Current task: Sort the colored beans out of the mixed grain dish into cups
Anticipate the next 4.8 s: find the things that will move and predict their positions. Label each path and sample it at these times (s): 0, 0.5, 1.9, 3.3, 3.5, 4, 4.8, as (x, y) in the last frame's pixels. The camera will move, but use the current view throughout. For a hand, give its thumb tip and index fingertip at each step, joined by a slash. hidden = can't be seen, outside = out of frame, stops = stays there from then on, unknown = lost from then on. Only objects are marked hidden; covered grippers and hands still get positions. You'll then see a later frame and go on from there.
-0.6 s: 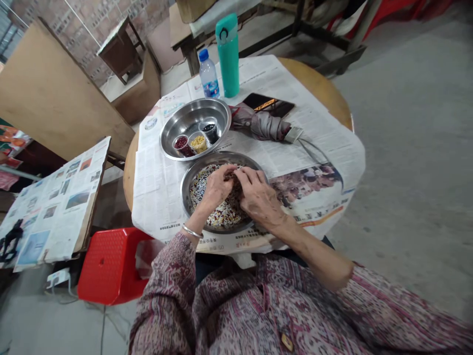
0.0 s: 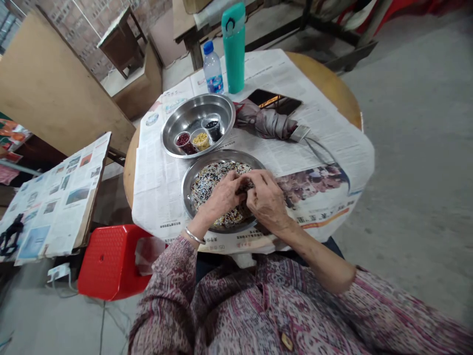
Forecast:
left hand: (241, 192)/(247, 183) (233, 211)/(236, 194) (229, 217)/(231, 209) (235, 187)/(231, 167) (244, 195)/(244, 172) (214, 200)/(222, 199) (203, 201)/(210, 193)
right hand: (252, 190)/(239, 178) (254, 190)/(239, 179) (252, 190)/(239, 180) (252, 186)/(238, 178) (251, 185)/(240, 178) (245, 187)/(236, 184) (229, 184)/(229, 183)

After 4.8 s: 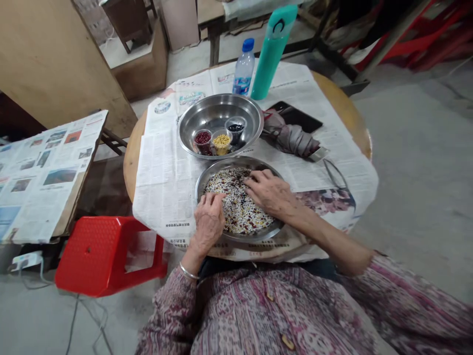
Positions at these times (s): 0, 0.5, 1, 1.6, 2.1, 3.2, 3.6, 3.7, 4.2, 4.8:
left hand: (218, 204)/(226, 196) (214, 203)/(220, 189) (213, 207)/(221, 189) (210, 207)/(219, 189) (212, 208)/(218, 188) (259, 186)/(243, 171) (251, 206)/(258, 206) (243, 209)/(246, 210) (238, 213)/(246, 209) (259, 221)/(263, 201)
right hand: (245, 190)/(243, 188) (228, 206)/(217, 206) (238, 203)/(233, 197) (221, 200)/(211, 189) (220, 222)/(207, 207) (269, 205)/(261, 195) (280, 205)/(269, 191) stops

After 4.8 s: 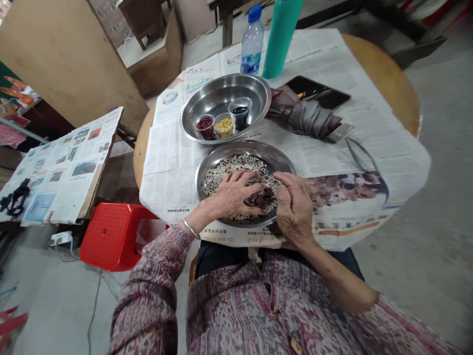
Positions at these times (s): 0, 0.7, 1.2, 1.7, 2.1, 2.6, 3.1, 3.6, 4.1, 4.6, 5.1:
left hand: (259, 208)/(265, 188) (237, 202)/(237, 180) (247, 185)/(254, 175) (242, 173)/(245, 169) (237, 199)/(236, 190) (247, 169)/(240, 158) (247, 193)/(253, 194) (239, 198)/(234, 180) (258, 198)/(262, 180) (220, 183)/(226, 181) (244, 199)/(250, 192)

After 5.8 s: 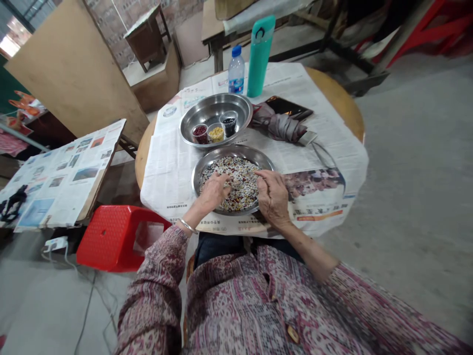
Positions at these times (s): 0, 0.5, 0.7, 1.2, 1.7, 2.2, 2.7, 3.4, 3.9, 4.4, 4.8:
left hand: (229, 187)/(230, 180) (254, 187)/(257, 176) (256, 188)/(258, 170) (253, 185)/(254, 167) (251, 205)/(246, 176) (242, 186)/(234, 165) (214, 183)/(214, 189) (203, 180)/(204, 176) stops
right hand: (259, 179)/(252, 173) (260, 180)/(252, 174) (260, 179)/(252, 174) (260, 179)/(252, 173) (259, 180)/(252, 173) (259, 180)/(252, 174) (250, 185)/(248, 175) (211, 203)/(202, 186) (221, 195)/(212, 178) (216, 209)/(204, 200) (219, 172)/(221, 171)

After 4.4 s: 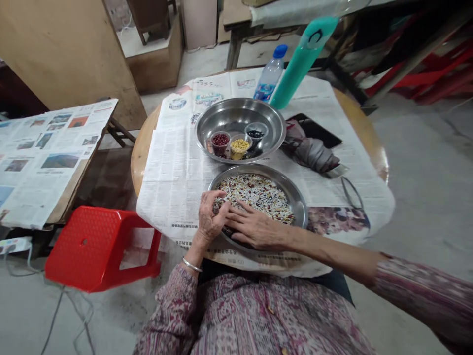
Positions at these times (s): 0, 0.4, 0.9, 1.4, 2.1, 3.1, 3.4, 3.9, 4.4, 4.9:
right hand: (231, 234)/(217, 221) (237, 190)/(236, 188) (229, 217)/(222, 213) (253, 218)/(248, 213) (268, 212)/(269, 204) (233, 205)/(223, 203) (228, 197)/(222, 194) (240, 201)/(241, 206) (227, 138)/(225, 140) (218, 139)/(218, 139)

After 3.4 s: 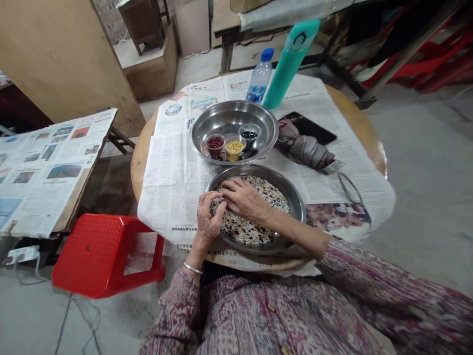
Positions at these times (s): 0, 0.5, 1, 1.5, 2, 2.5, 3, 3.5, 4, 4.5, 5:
right hand: (226, 198)/(220, 196) (238, 202)/(239, 207) (221, 142)/(219, 143) (214, 142)/(214, 142) (219, 144)/(216, 144) (242, 215)/(239, 217) (224, 216)/(221, 212) (255, 198)/(252, 199) (243, 202)/(236, 203) (241, 212)/(235, 215) (248, 229)/(240, 232)

